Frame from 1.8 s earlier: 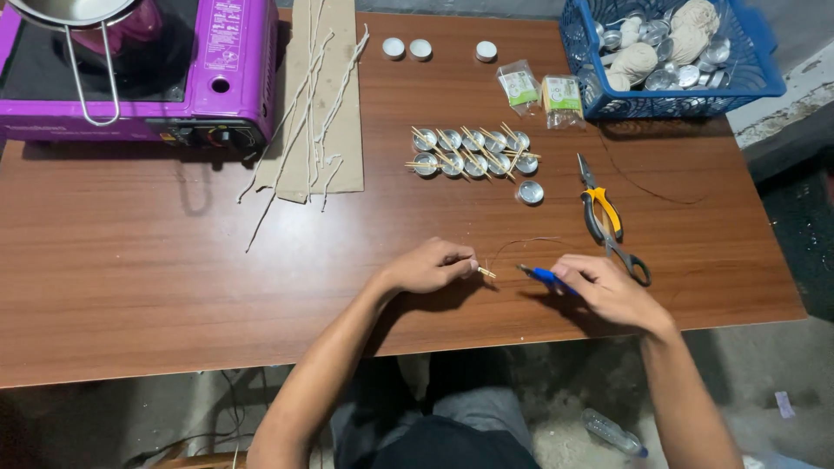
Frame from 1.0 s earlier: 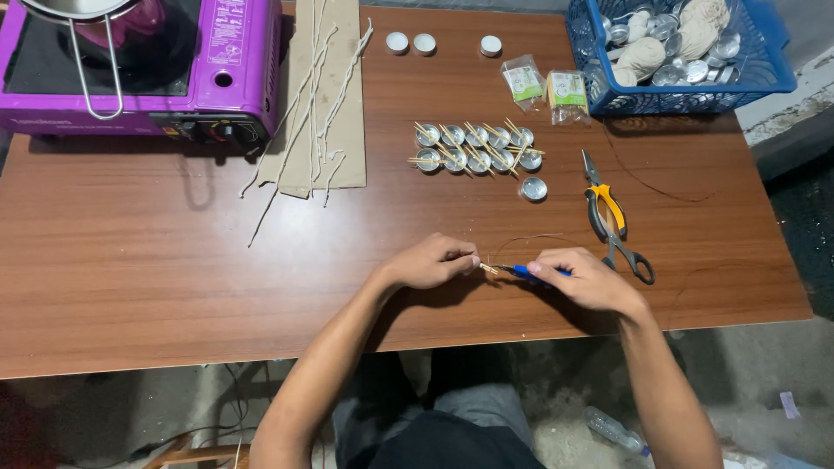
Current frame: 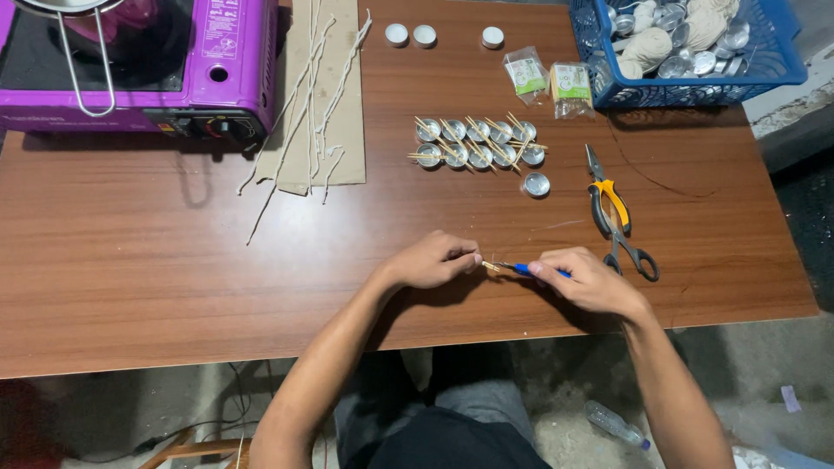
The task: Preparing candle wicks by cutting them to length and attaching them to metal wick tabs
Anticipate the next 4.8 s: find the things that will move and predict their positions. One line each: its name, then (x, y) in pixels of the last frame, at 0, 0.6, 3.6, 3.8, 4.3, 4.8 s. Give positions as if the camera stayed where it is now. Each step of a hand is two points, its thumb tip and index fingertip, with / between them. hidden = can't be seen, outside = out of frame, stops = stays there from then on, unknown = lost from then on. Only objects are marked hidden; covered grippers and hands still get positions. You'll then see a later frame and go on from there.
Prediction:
blue-handled wire cutters: (525, 268) (525, 266) (672, 214) stops
bound pair of toothpicks: (487, 264) (485, 261) (461, 213) stops
left hand: (476, 259)/(465, 271) (477, 255)/(466, 269) (453, 215)/(445, 230) (452, 213)/(444, 228) (453, 213)/(449, 226) (453, 212)/(454, 223)
right hand: (532, 263)/(552, 288) (530, 261)/(546, 289) (761, 346)/(770, 363) (606, 155)/(607, 156) (540, 136)/(542, 135) (536, 138)/(536, 136)

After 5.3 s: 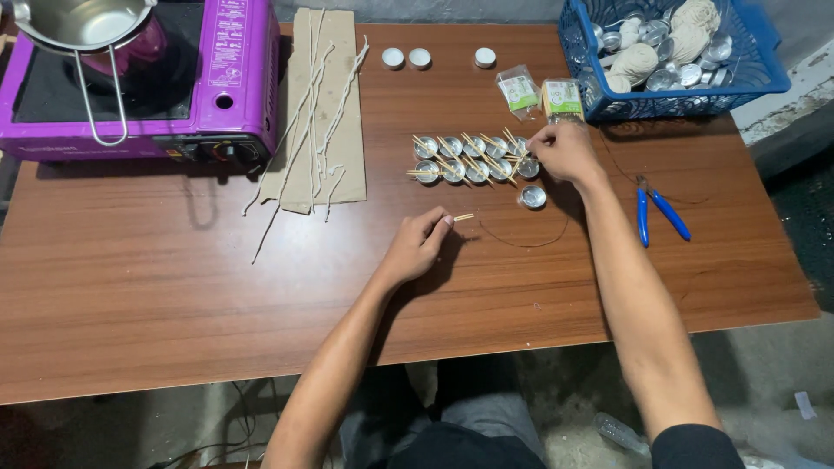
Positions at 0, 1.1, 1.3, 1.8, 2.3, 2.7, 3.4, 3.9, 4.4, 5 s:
bound pair of toothpicks: (519, 163) (533, 193) (532, 190) (532, 191) (532, 193) (533, 189) stops
right hand: (531, 145)/(529, 146) (551, 179)/(551, 184) (550, 177)/(550, 181) (554, 183)/(554, 183) (534, 212)/(554, 183) (530, 205)/(551, 178) (526, 197)/(551, 186) (556, 198)/(560, 188) (556, 195)/(561, 194) (528, 245)/(526, 237)

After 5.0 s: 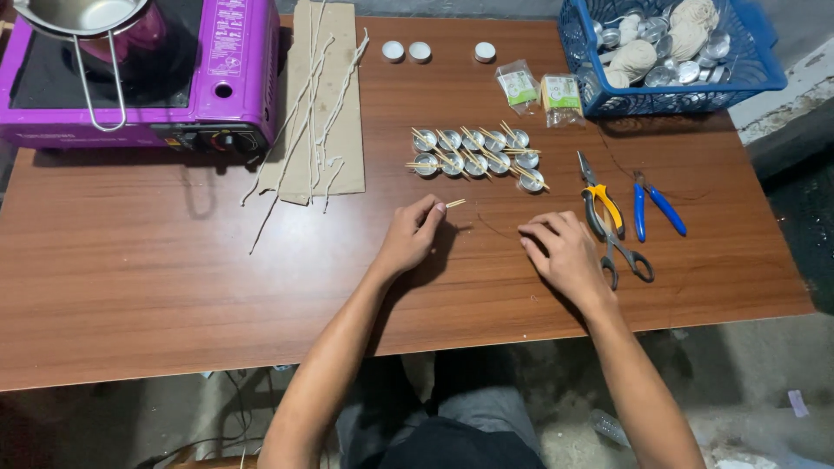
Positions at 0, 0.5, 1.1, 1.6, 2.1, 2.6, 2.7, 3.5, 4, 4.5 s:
thin curved copper wire: (519, 237) (553, 232) (577, 221) stops
right hand: (525, 240)/(523, 233) (559, 232)/(559, 233) (555, 268)/(553, 261) (530, 299)/(535, 295) (475, 209)/(474, 197) (467, 212)/(467, 199) (467, 213)/(467, 199) (453, 217)/(454, 207) (454, 221)/(451, 212) (453, 219)/(448, 212)

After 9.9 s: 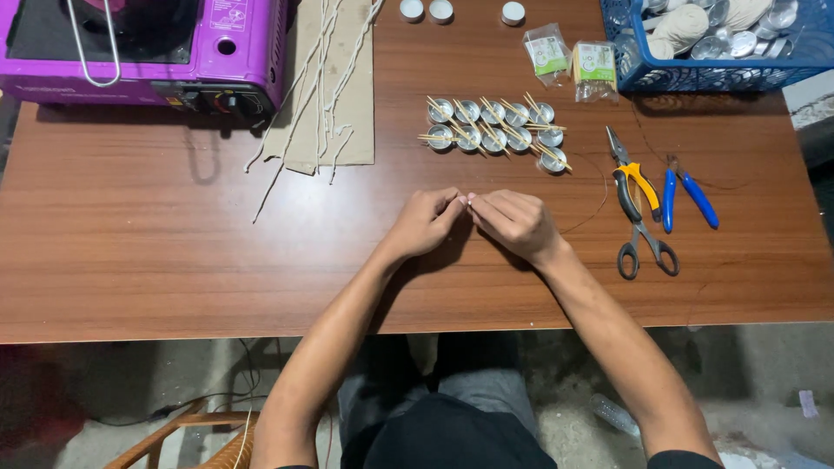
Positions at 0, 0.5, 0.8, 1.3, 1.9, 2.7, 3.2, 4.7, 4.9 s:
right hand: (471, 209)/(468, 201) (469, 210)/(469, 204) (470, 208)/(468, 203) (476, 202)/(470, 192) (475, 205)/(474, 192) (473, 204)/(473, 199) (475, 200)/(472, 196) (622, 196)/(637, 188) (636, 185)/(644, 185)

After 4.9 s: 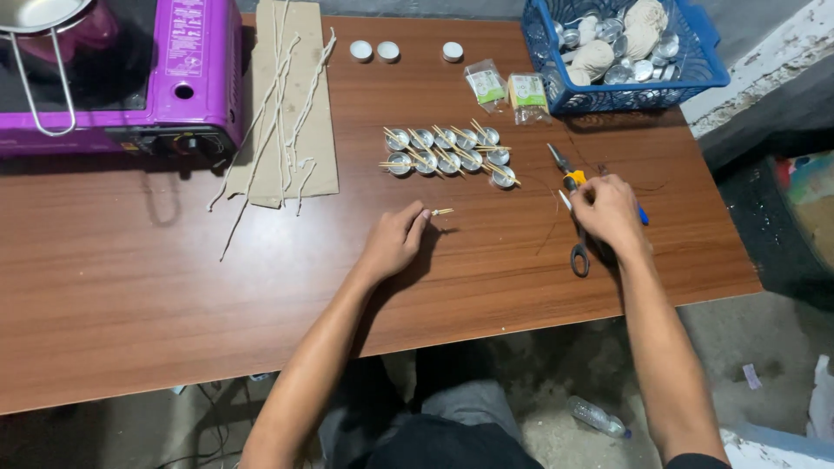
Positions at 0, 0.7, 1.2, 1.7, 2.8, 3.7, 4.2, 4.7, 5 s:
yellow and black needle-nose pliers: (573, 180) (494, 260) (460, 249) stops
right hand: (576, 193)/(583, 193) (520, 274)/(521, 291) (479, 266)/(478, 279) (471, 262)/(472, 275) (448, 265)/(447, 258) (446, 278)/(442, 267) (450, 275)/(435, 264) stops

